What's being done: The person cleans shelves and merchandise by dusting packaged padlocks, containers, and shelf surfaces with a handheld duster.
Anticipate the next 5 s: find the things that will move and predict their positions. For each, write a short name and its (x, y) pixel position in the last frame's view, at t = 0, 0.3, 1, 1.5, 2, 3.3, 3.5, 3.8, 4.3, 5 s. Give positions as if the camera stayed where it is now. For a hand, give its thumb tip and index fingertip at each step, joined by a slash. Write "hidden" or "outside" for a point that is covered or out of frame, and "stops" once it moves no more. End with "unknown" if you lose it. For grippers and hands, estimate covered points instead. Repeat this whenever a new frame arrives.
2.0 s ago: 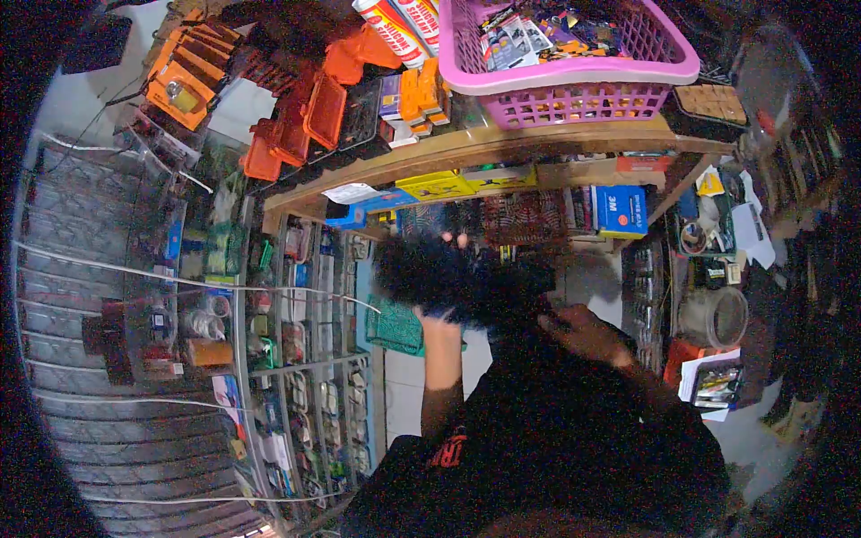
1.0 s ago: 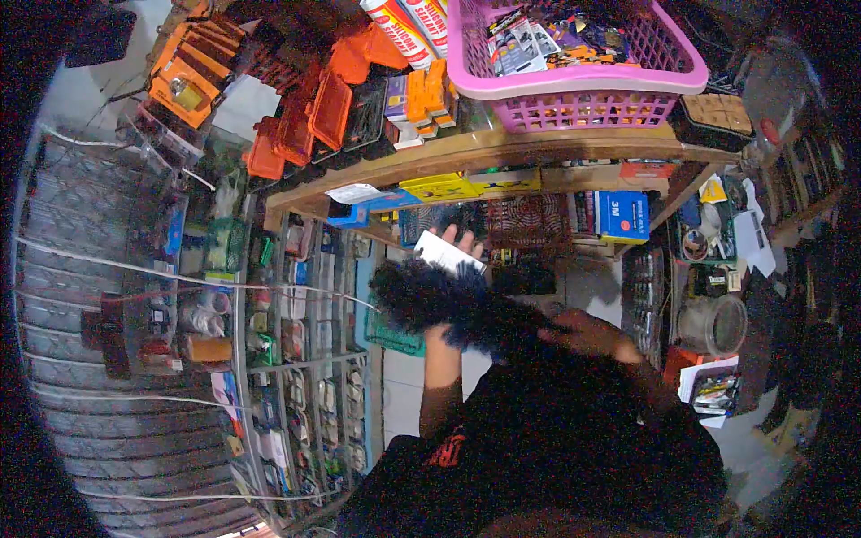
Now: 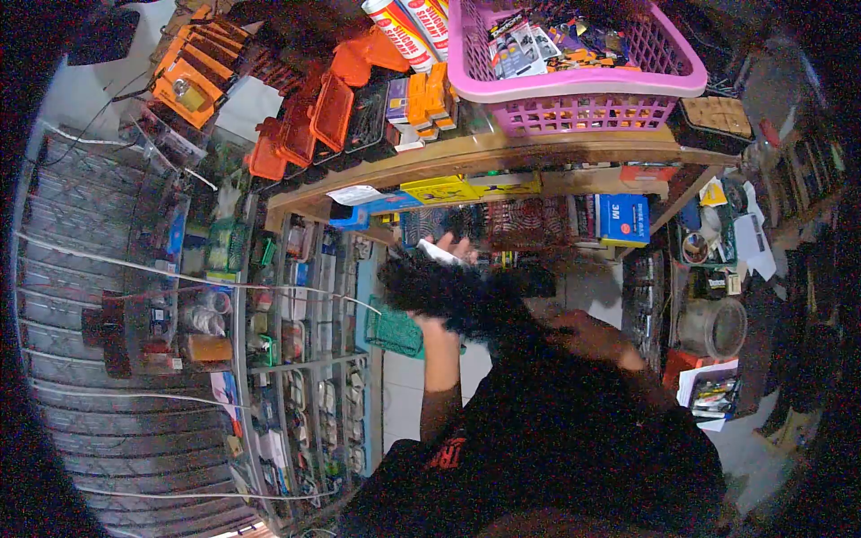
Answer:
black feather duster with pink handle: (465, 300) (473, 298) (466, 301) (464, 297) (465, 310) (464, 308) (460, 312) (449, 315) (397, 300) (389, 256)
brass padlock on orange card: (439, 254) (428, 253) (427, 254) (424, 259) (421, 263) hidden hidden hidden hidden hidden
left hand: (393, 269)/(423, 235) (385, 272)/(417, 234) (388, 272)/(421, 241) (401, 278)/(434, 246) (385, 285)/(415, 251) (391, 285)/(423, 263) (389, 289)/(420, 264) (377, 292)/(403, 263) (325, 273)/(345, 245) (338, 224)/(359, 201)
right hand: (550, 337)/(539, 321) (551, 334)/(542, 322) (544, 343)/(543, 331) (539, 341)/(536, 331) (541, 348)/(540, 333) (533, 354)/(535, 342) (531, 356)/(535, 344) (520, 352)/(525, 341) (460, 340)/(468, 336) (436, 296)/(458, 302)

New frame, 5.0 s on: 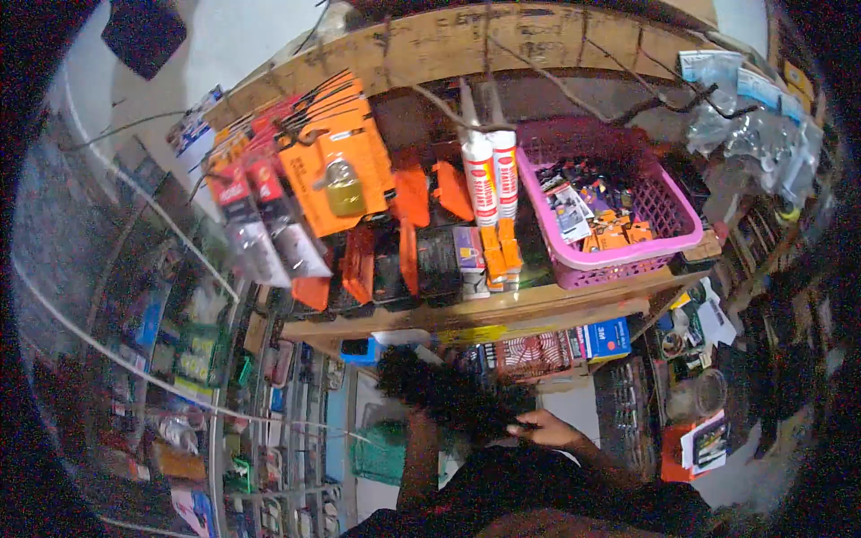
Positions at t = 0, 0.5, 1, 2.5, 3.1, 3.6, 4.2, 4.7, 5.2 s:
black feather duster with pink handle: (457, 397) (483, 365) (484, 379) (640, 237) (603, 177) (592, 193) stops
brass padlock on orange card: hidden (432, 366) hidden (428, 376) (425, 384) (421, 377) (338, 220) (341, 187) (339, 193)
left hand: (395, 366)/(421, 344) (407, 353)/(434, 336) (408, 368)/(432, 358) (378, 363)/(417, 344) (375, 370)/(424, 349) (384, 350)/(422, 338) (282, 372)/(285, 235) (406, 376)/(321, 281) outside
right hand: (509, 427)/(521, 429) (527, 418)/(537, 424) (548, 426)/(565, 437) (654, 340)/(656, 335) (637, 218)/(623, 183) (581, 273)/(572, 226) (371, 278)/(367, 242) (359, 221)/(368, 216) unknown

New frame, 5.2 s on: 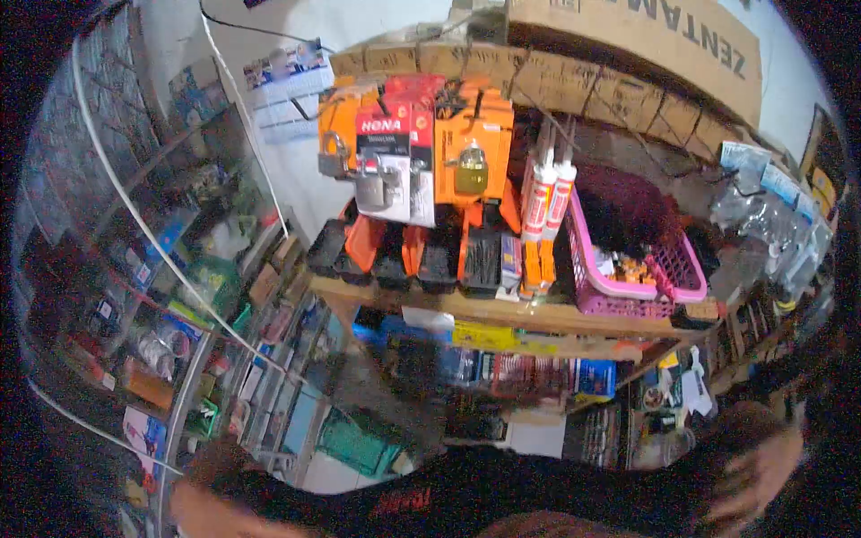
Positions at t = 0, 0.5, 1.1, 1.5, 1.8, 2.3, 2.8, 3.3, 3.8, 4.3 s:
left hand: outside outside (500, 427)/(497, 427) (482, 411)/(485, 415) (480, 414)/(484, 419) (482, 406)/(487, 411) (473, 415)/(479, 418) (465, 423)/(471, 425) (470, 429)/(475, 429) (487, 432)/(490, 431)

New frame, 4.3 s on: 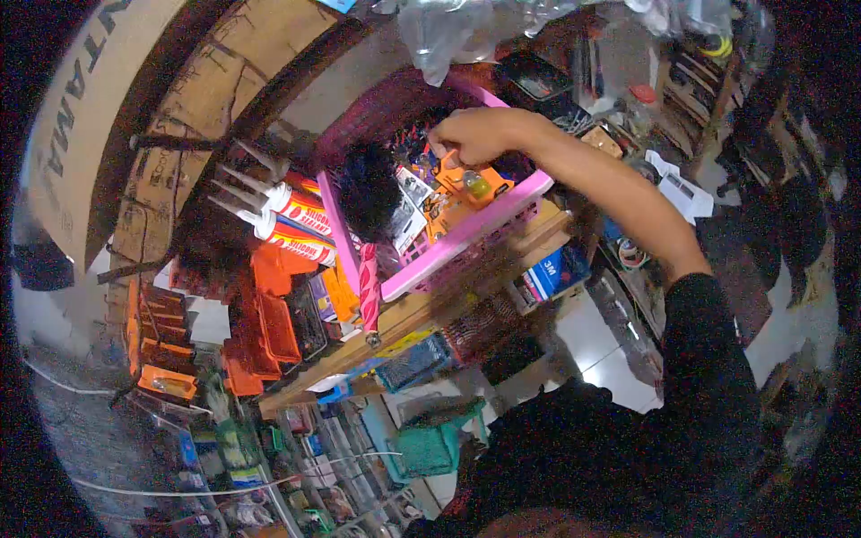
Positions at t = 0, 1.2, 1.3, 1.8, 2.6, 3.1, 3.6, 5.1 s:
black feather duster with pink handle: (367, 208) (367, 208) (367, 208) (354, 216) (370, 269) (397, 303) (432, 379) (397, 472)
brass padlock on orange card: (474, 183) (479, 401) (487, 400) (471, 442) (403, 472) (395, 486) (387, 491) (314, 487)
left hand: (459, 422)/(467, 414) (464, 412)/(481, 385) (467, 409)/(479, 384) (440, 449)/(466, 416) (379, 470)/(390, 453) (380, 485)/(389, 466) (366, 494)/(383, 474) (310, 493)/(312, 478)
right hand: (454, 167)/(451, 154) (478, 408)/(458, 391) (456, 405)/(437, 382) (375, 274)/(354, 317) (420, 420)/(410, 409) (450, 429)/(442, 424) (482, 462)/(477, 457) (446, 503)/(444, 496)

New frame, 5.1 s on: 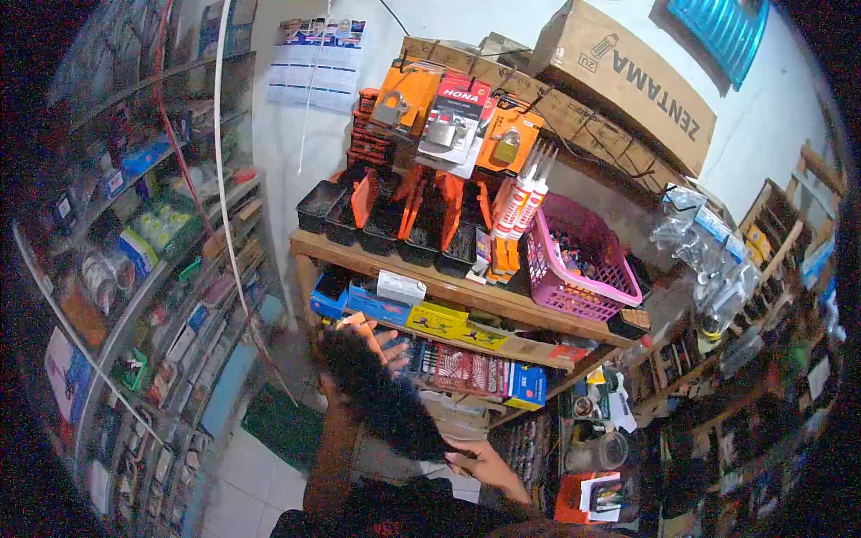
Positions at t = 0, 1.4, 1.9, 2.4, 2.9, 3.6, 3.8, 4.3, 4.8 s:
black feather duster with pink handle: (387, 401) (410, 380) (419, 378) (381, 397) (384, 402) (378, 407) (372, 393) (376, 408) (392, 412)
brass padlock on orange card: (358, 332) (344, 365) (337, 365) (327, 350) (318, 335) (307, 346) (306, 345) (303, 344) (289, 353)
left hand: (339, 334)/(373, 323) (320, 339)/(355, 327) (316, 341)/(350, 324) (296, 343)/(350, 322) (285, 344)/(344, 323) (272, 344)/(335, 323) (273, 343)/(335, 323) (266, 341)/(326, 320) (253, 342)/(301, 322)
right hand: (450, 449)/(444, 444) (456, 447)/(452, 451) (462, 447)/(458, 450) (424, 458)/(422, 466) (418, 461)/(418, 469) (408, 459)/(409, 468) (408, 454)/(409, 462) (413, 459)/(417, 466) (434, 468)/(440, 469)

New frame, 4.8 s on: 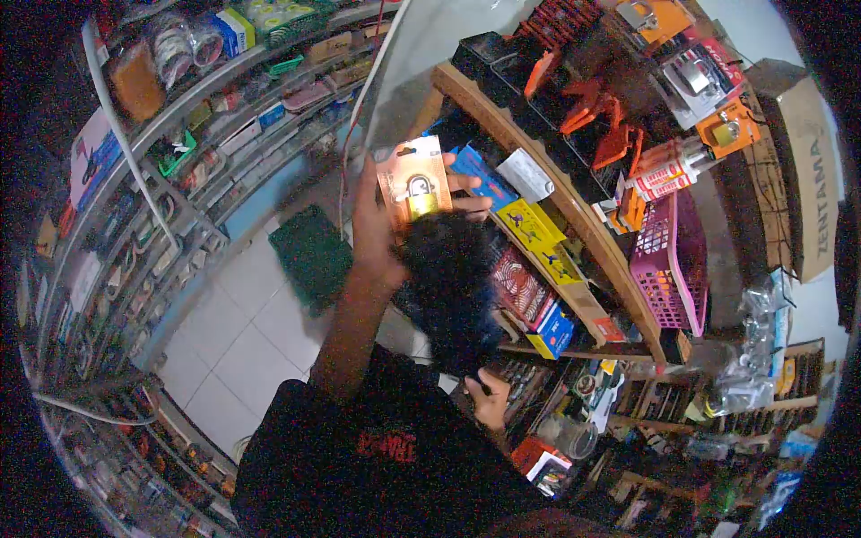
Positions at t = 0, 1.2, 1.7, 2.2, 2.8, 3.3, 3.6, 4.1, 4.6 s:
black feather duster with pink handle: (452, 296) (469, 297) (482, 292) (495, 278) (477, 282) (500, 278) (474, 286) (460, 303) (468, 289)
brass padlock on orange card: (416, 187) (446, 208) (453, 218) (457, 219) (457, 195) (451, 232) (454, 195) (432, 201) (448, 199)
left hand: (372, 153)/(454, 157) (395, 167)/(484, 176) (413, 176)/(488, 186) (439, 188)/(490, 188) (420, 189)/(465, 182) (430, 187)/(480, 183) (416, 185)/(473, 183) (407, 189)/(454, 176) (391, 189)/(489, 197)
right hand: (467, 378)/(472, 382) (464, 378)/(473, 370) (475, 376)/(484, 373) (479, 377)/(491, 368) (477, 379)/(495, 370) (475, 380)/(492, 369) (468, 381)/(483, 373) (461, 384)/(468, 388) (463, 385)/(474, 389)

